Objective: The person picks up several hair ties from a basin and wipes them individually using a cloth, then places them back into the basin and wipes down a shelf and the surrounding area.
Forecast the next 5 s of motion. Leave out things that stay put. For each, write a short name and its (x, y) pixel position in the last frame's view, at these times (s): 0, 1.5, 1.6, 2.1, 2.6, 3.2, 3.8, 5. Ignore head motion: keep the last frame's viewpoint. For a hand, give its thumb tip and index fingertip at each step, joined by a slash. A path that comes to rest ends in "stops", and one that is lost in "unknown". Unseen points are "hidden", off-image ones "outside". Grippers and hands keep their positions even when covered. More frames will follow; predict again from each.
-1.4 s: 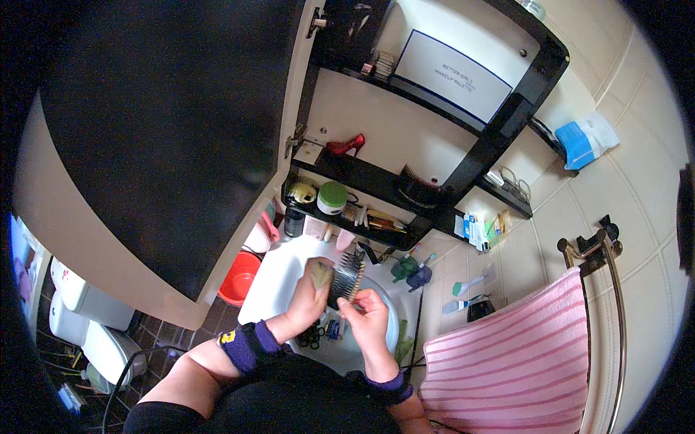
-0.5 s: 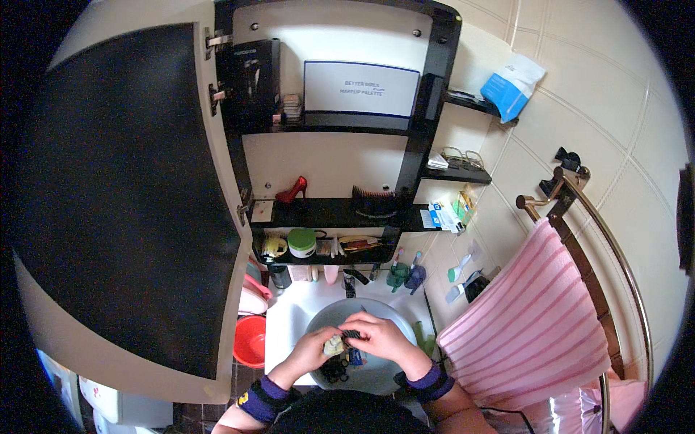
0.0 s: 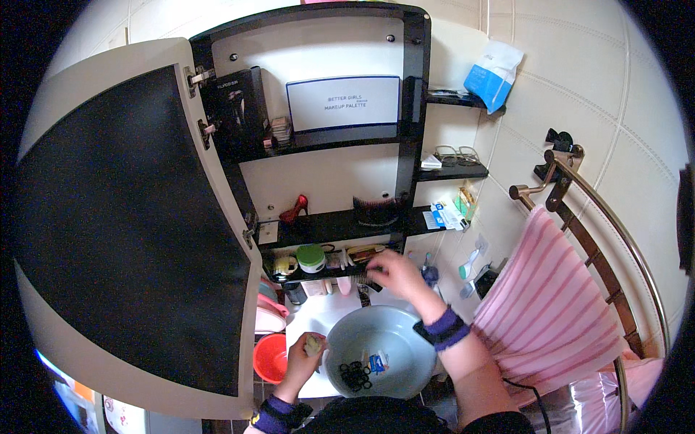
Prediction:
patterned cleaning cloth: (314, 345) (309, 358) (310, 361) (311, 371) (311, 372) (321, 333) (329, 327) (313, 352)
black toothed hair comb: (367, 282) (378, 214) stops
small blue box: (375, 363) (375, 363) (375, 363) (375, 363) (370, 357) (335, 349) (343, 339) (347, 232)
left hand: (326, 345)/(321, 339) (310, 351)/(312, 349) (310, 355)/(313, 352) (310, 366)/(311, 363) (307, 366)/(313, 365) (320, 328)/(315, 319) (326, 322)/(331, 319) (307, 344)/(307, 339)
right hand: (372, 274)/(372, 267) (381, 290)/(381, 283) (380, 326)/(379, 321) (379, 363)/(383, 363) (371, 359)/(375, 357) (333, 350)/(334, 342) (341, 346)/(343, 340) (350, 243)/(349, 245)

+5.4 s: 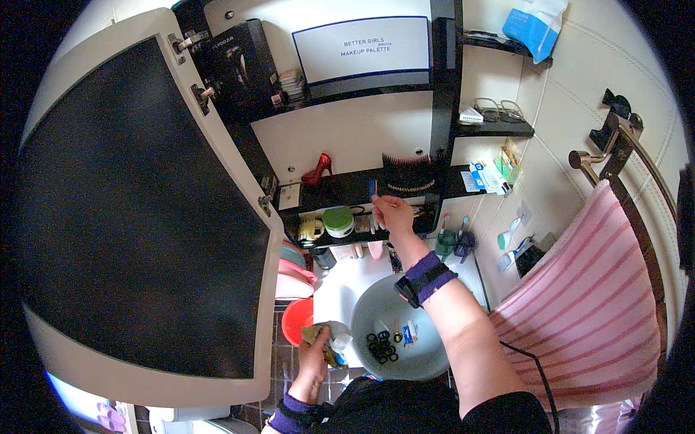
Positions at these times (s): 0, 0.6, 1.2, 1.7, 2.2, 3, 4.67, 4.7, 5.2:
patterned cleaning cloth: (329, 340) (341, 337) (336, 343) (333, 352) (340, 355) (352, 307) (359, 306) (357, 305) (351, 316)
small blue box: (374, 189) (376, 179) (373, 178) (380, 176) stops
small blue and white box: (407, 334) (407, 334) (407, 334) (407, 334) (402, 332) (360, 319) (378, 311) (377, 309) (387, 202)
left hand: (326, 331)/(324, 326) (336, 328)/(335, 323) (331, 333)/(329, 326) (330, 342)/(331, 340) (336, 345)/(337, 343) (351, 307)/(352, 295) (356, 296)/(363, 300) (354, 295)/(361, 299) (336, 305)/(345, 309)
right hand: (375, 197)/(378, 202) (369, 219)/(379, 189) (374, 216)/(377, 187) (400, 325)/(401, 322) (403, 341)/(411, 329) (363, 327)/(360, 305) (393, 319)/(390, 303) (393, 317)/(390, 302) (395, 217)/(400, 209)

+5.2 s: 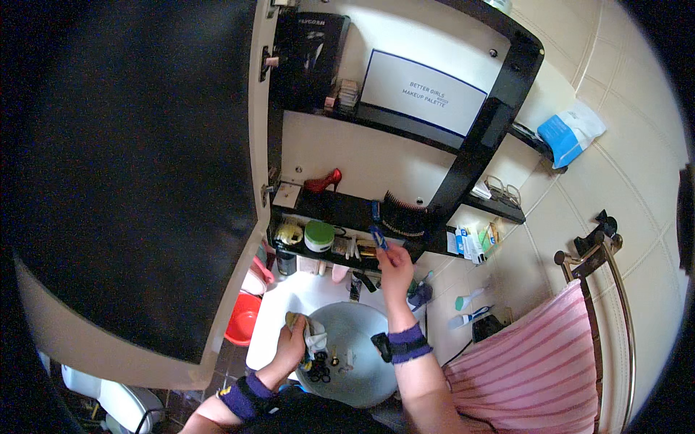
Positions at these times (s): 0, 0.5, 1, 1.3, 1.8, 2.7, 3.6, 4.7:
patterned cleaning cloth: (309, 332) (288, 337) (286, 336) (286, 337) (285, 339) (296, 355) (312, 341) (303, 325)
small blue and white box: (378, 237) (377, 214) (376, 209) stops
small white box: (350, 357) (350, 357) (350, 357) (350, 357) (350, 357) (349, 358) (351, 335) (363, 247)
left hand: (300, 317)/(304, 323) (279, 320)/(291, 327) (276, 320)/(289, 328) (276, 320)/(290, 327) (275, 321)/(284, 323) (290, 337)/(294, 344) (307, 323)/(312, 330) (296, 309)/(305, 316)
right hand: (379, 253)/(385, 247) (375, 226)/(385, 224) (369, 229)/(376, 218) (363, 229)/(376, 216) (362, 237)/(370, 219) (350, 362)/(354, 360) (347, 341)/(349, 342) (363, 255)/(370, 249)

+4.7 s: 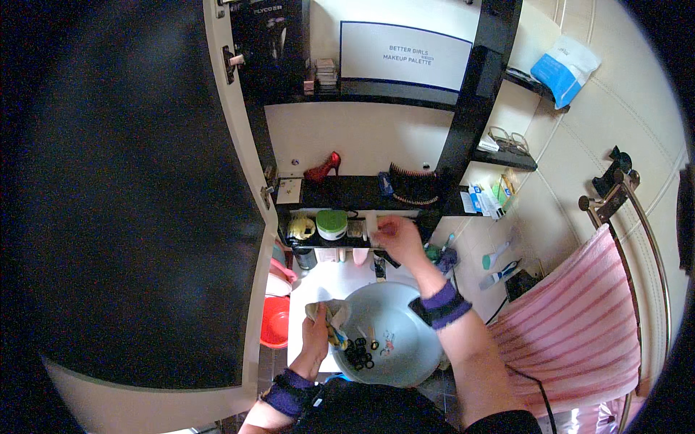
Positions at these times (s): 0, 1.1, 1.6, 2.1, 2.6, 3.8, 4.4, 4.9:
patterned cleaning cloth: (331, 319) (322, 328) (321, 329) (324, 329) (325, 334) (339, 346) (343, 349) (345, 348)
small white box: (372, 227) hidden hidden (379, 181) stops
left hand: (321, 305)/(332, 309) (309, 317)/(320, 319) (309, 316)/(319, 320) (310, 317)/(321, 319) (314, 322)/(322, 323) (330, 332)/(335, 337) (335, 335)/(339, 340) (338, 333)/(341, 338)
right hand: (374, 235)/(381, 226) (382, 178)/(387, 174) (384, 180)/(387, 180) (386, 194)/(389, 190) (381, 252)/(381, 248) (387, 349)/(391, 347) (384, 355)/(387, 349) (385, 352)/(385, 348)

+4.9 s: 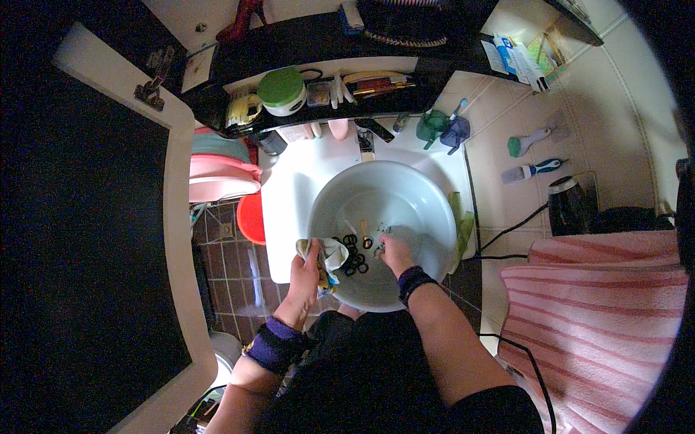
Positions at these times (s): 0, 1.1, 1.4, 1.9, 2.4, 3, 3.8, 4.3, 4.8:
patterned cleaning cloth: (326, 259) (344, 250) (336, 237) (324, 232) (315, 236) (316, 229) (305, 257) (307, 250) (317, 234)
small pink hair clip: (380, 248) (345, 229) (334, 213) outside outside hidden hidden hidden hidden
gold hair clip: (365, 229) hidden hidden hidden hidden hidden (365, 231) (369, 215) (341, 208)
left hand: (315, 242)/(322, 244) (326, 219)/(338, 222) (314, 212)/(329, 214) (297, 213)/(314, 210) (290, 219)/(307, 216) (297, 219)/(307, 219) (290, 244)/(299, 246) (294, 235)/(304, 238) (318, 216)/(328, 213)
right hand: (384, 248)/(384, 243) (349, 223)/(352, 214) (344, 207)/(347, 198) outside outside (367, 79)/(364, 70) (361, 238)/(369, 230) (364, 217)/(370, 214) (336, 225)/(336, 219)

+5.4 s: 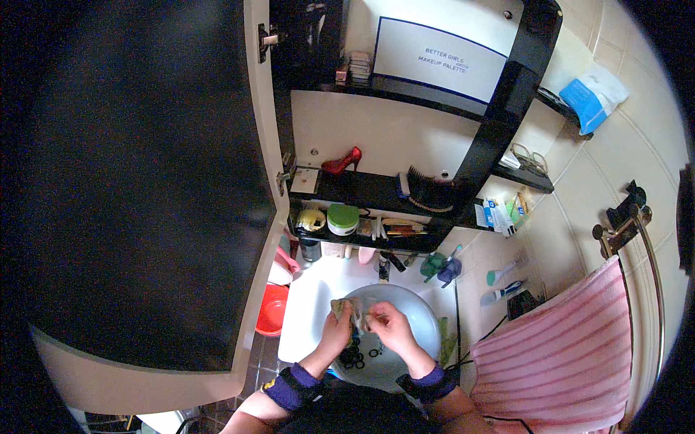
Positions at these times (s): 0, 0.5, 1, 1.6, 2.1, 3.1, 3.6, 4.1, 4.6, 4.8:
patterned cleaning cloth: (349, 315) (348, 319) (354, 328) (329, 330) (316, 334) (315, 335) (317, 338) (325, 338) stops
gold hair clip: (367, 318) (367, 318) (375, 324) (361, 288) (366, 174) (363, 161) (360, 166) stops
left hand: (349, 304)/(354, 304) (352, 310)/(351, 309) (357, 321)/(352, 323) (325, 311)/(334, 316) (310, 318)/(319, 324) (312, 321)/(316, 324) (313, 322)/(320, 326) (323, 322)/(329, 325) (316, 322)/(325, 328) (316, 324)/(323, 331)
right hand: (369, 318)/(372, 311) (368, 320)/(368, 313) (371, 323)/(375, 313) (370, 282)/(374, 271) (374, 171)/(376, 160) (367, 169)/(370, 165) (360, 178)/(363, 173) (363, 173)/(366, 170) (366, 297)/(367, 294) (363, 330)/(364, 326)

